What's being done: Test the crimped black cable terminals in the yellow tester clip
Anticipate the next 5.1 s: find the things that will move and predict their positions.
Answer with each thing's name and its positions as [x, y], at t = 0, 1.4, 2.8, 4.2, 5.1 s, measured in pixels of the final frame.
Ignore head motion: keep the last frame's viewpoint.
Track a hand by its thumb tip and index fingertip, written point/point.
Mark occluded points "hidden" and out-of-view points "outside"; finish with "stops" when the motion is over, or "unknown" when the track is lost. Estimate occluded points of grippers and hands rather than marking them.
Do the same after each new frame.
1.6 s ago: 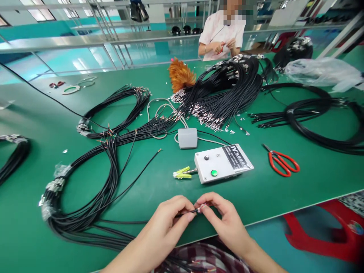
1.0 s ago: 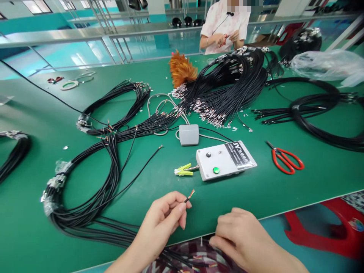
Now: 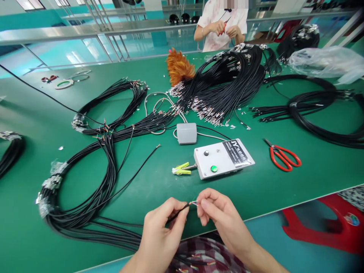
black cable with stripped end: [182, 209] [180, 208] [175, 199] [165, 175] [165, 173]
left hand: [186, 209]/[188, 218] [187, 206]/[188, 215] [180, 196]/[184, 202] [170, 171]/[169, 176] [172, 171]/[170, 177]
right hand: [199, 201]/[196, 207] [188, 198]/[189, 201] [193, 198]/[192, 197] [190, 168]/[190, 172] [190, 174]/[188, 163]

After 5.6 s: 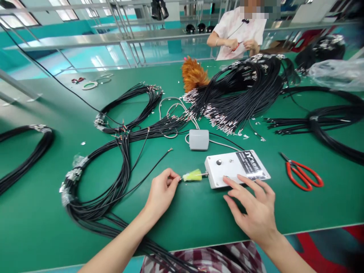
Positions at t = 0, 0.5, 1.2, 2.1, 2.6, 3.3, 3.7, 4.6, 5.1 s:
black cable with stripped end: [175, 180] [83, 141] hidden hidden hidden hidden hidden hidden hidden
black cable with stripped end: hidden hidden [144, 248] [210, 223] [194, 206] [194, 206] [192, 206] [190, 207] [187, 207]
left hand: [180, 178]/[178, 183] [99, 129]/[99, 132] [136, 252]/[146, 253] [214, 227]/[214, 233] [205, 206]/[197, 214] [205, 206]/[196, 214] [200, 207]/[197, 215] [202, 207]/[197, 196] [194, 199]/[189, 205]
right hand: [226, 193]/[227, 196] [223, 212]/[217, 210] [221, 212]/[215, 210] [215, 214]/[210, 210] [208, 207]/[202, 198] [203, 202]/[202, 203] [201, 204]/[200, 207] [196, 201]/[195, 207] [197, 206]/[193, 211]

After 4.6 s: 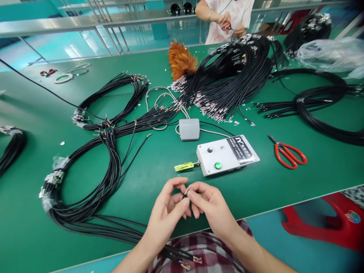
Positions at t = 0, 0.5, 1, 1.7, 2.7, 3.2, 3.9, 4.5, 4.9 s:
black cable with stripped end: [183, 197] [181, 198] [178, 196] [165, 175] [170, 171] [142, 182] [140, 165] stops
black cable with stripped end: hidden hidden hidden hidden hidden hidden [130, 239] [140, 230] [182, 211]
left hand: [194, 196]/[189, 186] [186, 189]/[181, 195] [179, 195]/[181, 199] [169, 169]/[166, 173] [174, 166]/[171, 171] [140, 154]/[137, 160] [120, 238]/[126, 247] [150, 235]/[146, 235] [184, 208]/[188, 212]
right hand: [187, 191]/[187, 197] [190, 195]/[186, 201] [183, 196]/[184, 198] [191, 165]/[192, 169] [230, 183]/[226, 187] [224, 189]/[221, 192] [216, 203]/[210, 201] [213, 201]/[207, 199] [199, 204]/[193, 203]

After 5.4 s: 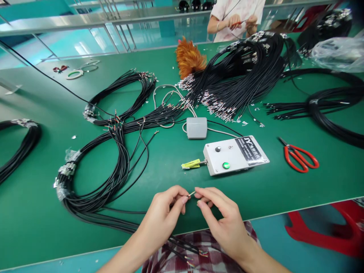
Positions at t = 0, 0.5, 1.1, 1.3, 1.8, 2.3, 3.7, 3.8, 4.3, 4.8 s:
black cable with stripped end: [186, 197] [184, 195] [178, 192] [175, 192] [180, 189] [179, 189] [172, 175] [173, 173] [175, 167] [177, 168]
left hand: [188, 195]/[189, 205] [185, 193]/[188, 202] [179, 192]/[180, 190] [178, 192]/[177, 188] [187, 187]/[184, 190] [182, 188]/[181, 184] [180, 169]/[174, 177] [179, 167]/[174, 174] [183, 163]/[178, 169] [180, 166]/[180, 171]
right hand: [202, 203]/[194, 192] [195, 195]/[193, 191] [181, 191]/[183, 189] [176, 189]/[178, 192] [183, 190]/[183, 198] [177, 189]/[179, 194] [193, 168]/[191, 163] [194, 166]/[192, 164] [196, 165]/[196, 166] [214, 165]/[210, 159]

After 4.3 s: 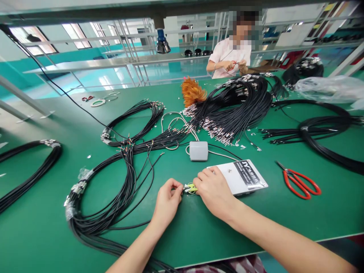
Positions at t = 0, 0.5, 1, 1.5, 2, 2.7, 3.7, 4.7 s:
black cable with stripped end: [179, 189] [181, 190] [171, 191] [118, 157] hidden hidden hidden hidden
black cable with stripped end: hidden hidden hidden hidden [181, 264] [180, 215] [178, 212] [174, 211]
left hand: [187, 185]/[181, 191] [183, 187]/[183, 193] [177, 189]/[176, 194] [124, 155]/[121, 156] [174, 264]/[177, 268] [185, 216]/[184, 224] [182, 211]/[182, 207] [179, 205]/[175, 213]
right hand: [199, 187]/[199, 188] [215, 187]/[211, 182] [230, 204]/[229, 205] [225, 224]/[218, 218] [222, 225]/[215, 220] [195, 219]/[188, 204] [180, 213]/[183, 216] [186, 213]/[188, 211]

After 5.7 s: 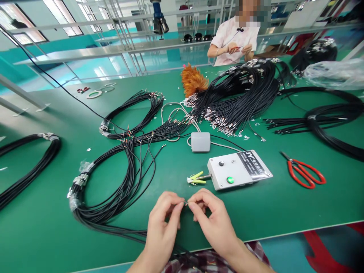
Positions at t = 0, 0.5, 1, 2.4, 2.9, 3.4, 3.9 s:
black cable with stripped end: [183, 204] [185, 202] [180, 183] [169, 188] [139, 174] [164, 174] [164, 174]
black cable with stripped end: hidden hidden hidden hidden hidden [188, 254] [195, 216]
left hand: [186, 203]/[186, 207] [187, 201]/[189, 210] [182, 182]/[184, 188] [174, 192]/[171, 186] [142, 168]/[140, 170] [191, 253]/[196, 265] [190, 218]/[197, 222]
right hand: [188, 202]/[188, 211] [191, 203]/[192, 205] [200, 176]/[201, 180] [229, 210]/[223, 210] [225, 211]/[217, 211] [223, 213]/[216, 211] [215, 219]/[208, 215]

